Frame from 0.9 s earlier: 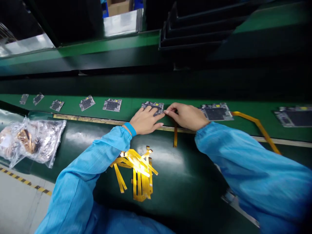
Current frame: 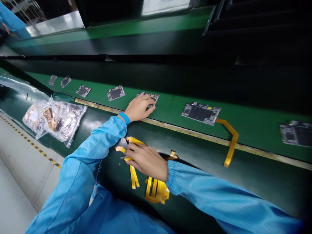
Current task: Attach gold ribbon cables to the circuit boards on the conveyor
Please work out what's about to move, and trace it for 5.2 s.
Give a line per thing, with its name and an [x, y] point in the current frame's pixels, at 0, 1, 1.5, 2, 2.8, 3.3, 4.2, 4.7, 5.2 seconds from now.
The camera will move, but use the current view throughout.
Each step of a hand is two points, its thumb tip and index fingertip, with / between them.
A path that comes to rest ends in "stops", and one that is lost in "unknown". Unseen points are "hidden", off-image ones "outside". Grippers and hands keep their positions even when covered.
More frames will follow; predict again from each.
dark circuit board: [148, 99] [164, 98] [173, 98] [181, 98] [191, 99] [196, 99] [203, 102] [217, 109] [217, 109]
dark circuit board: [116, 93] [116, 93] [116, 93] [116, 93] [116, 93] [116, 93] [116, 93] [158, 98] [157, 101]
gold ribbon cable: [130, 162] [178, 131] [178, 120] [182, 122] [194, 124] [198, 126] [211, 133] [309, 140] [309, 140]
thin metal tweezers: [127, 157] [185, 117] [182, 104] [184, 106] [194, 107] [197, 109] [178, 122] [166, 129] [133, 141]
left hand: [153, 106]/[154, 106] [163, 105]/[160, 105] [160, 103]/[160, 105] [161, 106]/[163, 108] [172, 120]/[176, 111] [180, 124]/[183, 111] [192, 126]/[194, 114] [152, 104]/[154, 100] [141, 106]/[143, 103]
right hand: [128, 161]/[126, 156] [174, 118]/[173, 124] [173, 106]/[172, 107] [177, 107]/[175, 109] [185, 108]/[183, 111] [191, 109]/[188, 111] [203, 112]/[200, 114] [159, 130]/[158, 130] [131, 143]/[132, 143]

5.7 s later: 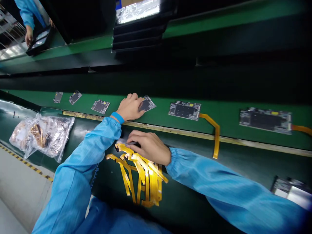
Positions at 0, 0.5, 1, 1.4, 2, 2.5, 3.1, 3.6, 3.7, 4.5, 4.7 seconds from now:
dark circuit board: [146, 104] [145, 108] [151, 106] [153, 107] [157, 108] [162, 108] [168, 109] [171, 109] [172, 109] [178, 109] [179, 108]
gold ribbon cable: hidden [123, 148] [136, 153] [180, 127] [177, 125] [182, 126] [190, 127] [194, 127] [195, 127] [209, 129] [210, 128]
thin metal tweezers: [131, 144] [123, 147] [157, 158] [199, 113] [182, 108] [189, 108] [196, 108] [200, 109] [201, 109] [209, 109] [211, 109]
left hand: [141, 111]/[142, 103] [130, 111]/[141, 109] [154, 111]/[152, 111] [161, 112]/[158, 110] [155, 113]/[157, 115] [157, 115]/[161, 116] [162, 117]/[166, 117] [165, 118]/[169, 118] [166, 119]/[170, 119] [188, 129]/[191, 117] [197, 132]/[196, 116]
right hand: [127, 145]/[126, 145] [120, 149]/[121, 149] [153, 155]/[147, 159] [182, 111]/[182, 116] [169, 110]/[181, 116] [177, 109]/[186, 117] [186, 112]/[190, 117] [191, 112]/[189, 116] [194, 112]/[191, 116] [200, 111]/[199, 117] [202, 112]/[201, 117]

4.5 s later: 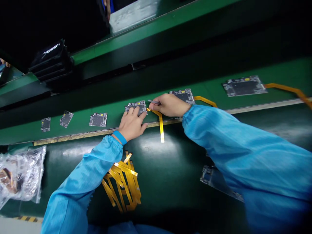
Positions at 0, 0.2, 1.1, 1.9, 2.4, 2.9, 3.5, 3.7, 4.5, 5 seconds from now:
dark circuit board: [136, 108] [137, 107] [144, 106] [172, 102] stops
dark circuit board: [98, 120] [98, 120] [98, 120] [98, 120] [102, 126] [108, 123] [126, 115] [131, 112] [139, 112] [140, 111]
gold ribbon cable: [160, 118] [162, 117] [173, 119] [203, 109] stops
gold ribbon cable: hidden hidden hidden hidden [110, 172] [100, 179] [156, 135] [157, 129] [158, 126] [162, 126]
thin metal tweezers: [154, 103] [156, 102] hidden [115, 163] [114, 164] [113, 166] [160, 120] [156, 114] [153, 110] [157, 111]
left hand: [146, 123]/[145, 113] [153, 123]/[148, 110] [166, 122]/[157, 107] [106, 125]/[109, 123] [108, 125]/[111, 123] [111, 123]/[114, 122] [136, 116]/[134, 115] [134, 115]/[135, 115] [136, 120]/[139, 117] [157, 130]/[151, 115]
right hand: [149, 106]/[151, 110] [151, 106]/[153, 110] [156, 105]/[158, 107] [114, 166]/[113, 165] [113, 166]/[115, 166] [105, 169]/[106, 173] [147, 124]/[150, 123] [145, 117]/[151, 121] [147, 114]/[148, 117] [152, 113]/[152, 115]

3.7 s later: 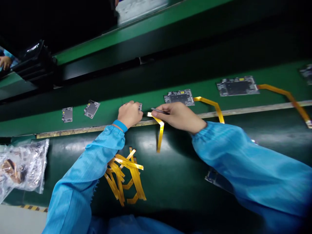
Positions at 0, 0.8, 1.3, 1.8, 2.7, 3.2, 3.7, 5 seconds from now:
dark circuit board: [136, 108] [142, 109] [143, 107] [145, 107] [200, 101] stops
dark circuit board: [92, 109] [92, 109] [92, 109] [92, 109] [112, 105] [115, 106] [120, 103] [128, 106]
gold ribbon cable: [161, 125] [165, 122] [168, 122] [172, 122] [215, 109] stops
gold ribbon cable: hidden hidden hidden hidden hidden [113, 174] [125, 150] [147, 115]
thin metal tweezers: [159, 110] [156, 107] [160, 108] [164, 108] [116, 158] [111, 162] [146, 136] [143, 103]
left hand: [137, 111]/[137, 111] [139, 117]/[142, 113] [159, 126]/[154, 112] [164, 127]/[156, 111] [114, 114]/[117, 112] [113, 112]/[115, 110] [121, 110]/[118, 101] [125, 110]/[127, 111]
right hand: [148, 114]/[154, 118] [150, 111]/[151, 114] [156, 110]/[155, 112] [156, 109]/[157, 111] [114, 158]/[114, 160] [108, 162]/[107, 166] [133, 138]/[133, 139] [138, 106]/[138, 107]

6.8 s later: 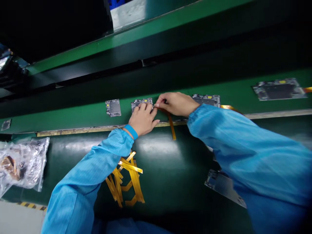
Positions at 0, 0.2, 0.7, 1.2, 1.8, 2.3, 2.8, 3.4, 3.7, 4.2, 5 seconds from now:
dark circuit board: [142, 105] [142, 106] [202, 101] stops
dark circuit board: [113, 108] [113, 108] [111, 110] [99, 120] [108, 115] [114, 112] [118, 113] [124, 112] [126, 112] [131, 111] [134, 109]
gold ribbon cable: [170, 118] [172, 118] [189, 113] stops
gold ribbon cable: hidden hidden hidden hidden [108, 176] [128, 137] [132, 145] [140, 125] [144, 124] [150, 122] [157, 121]
thin metal tweezers: hidden hidden [152, 114] [112, 159] [117, 160] [139, 123] [134, 133] [141, 111] [143, 109] [146, 108] [152, 107]
left hand: [158, 120]/[155, 108] [153, 117]/[153, 107] [120, 116]/[116, 105] [103, 122]/[115, 111] [119, 115]/[119, 112] [120, 113]/[121, 112] [118, 115]/[121, 116] [122, 116]/[126, 117] [125, 116]/[128, 117] [129, 118]/[132, 119] [151, 125]/[148, 112]
right hand: [155, 105]/[156, 106] [158, 104]/[158, 105] [143, 118]/[146, 116] [111, 160]/[110, 160] [112, 162]/[111, 165] [129, 126]/[130, 127] [125, 138]/[130, 139] [135, 113]/[136, 114] [137, 113]/[138, 114] [141, 111]/[141, 113] [148, 110]/[147, 112]

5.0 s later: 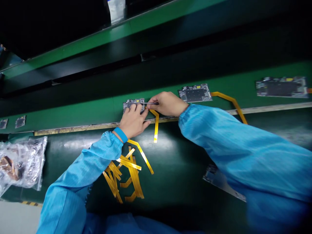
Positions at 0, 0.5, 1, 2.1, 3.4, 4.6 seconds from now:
dark circuit board: [134, 105] [139, 105] [142, 105] [148, 109] stops
dark circuit board: [20, 122] [20, 122] [20, 122] [20, 122] [109, 106] [116, 105]
gold ribbon cable: [157, 117] [166, 118] [171, 117] [179, 117] stops
gold ribbon cable: [139, 147] [139, 147] [139, 147] [139, 147] [142, 157] [133, 114]
thin metal tweezers: [151, 103] hidden hidden [271, 140] [127, 146] [130, 100]
left hand: [150, 122]/[147, 109] [156, 121]/[150, 109] [153, 123]/[152, 113] [140, 145]/[143, 140] [103, 107]/[103, 104] [113, 112]/[117, 110]
right hand: [147, 106]/[146, 108] [150, 105]/[151, 107] [157, 102]/[160, 104] [248, 144]/[253, 141] [128, 145]/[126, 145] [124, 105]/[126, 106]

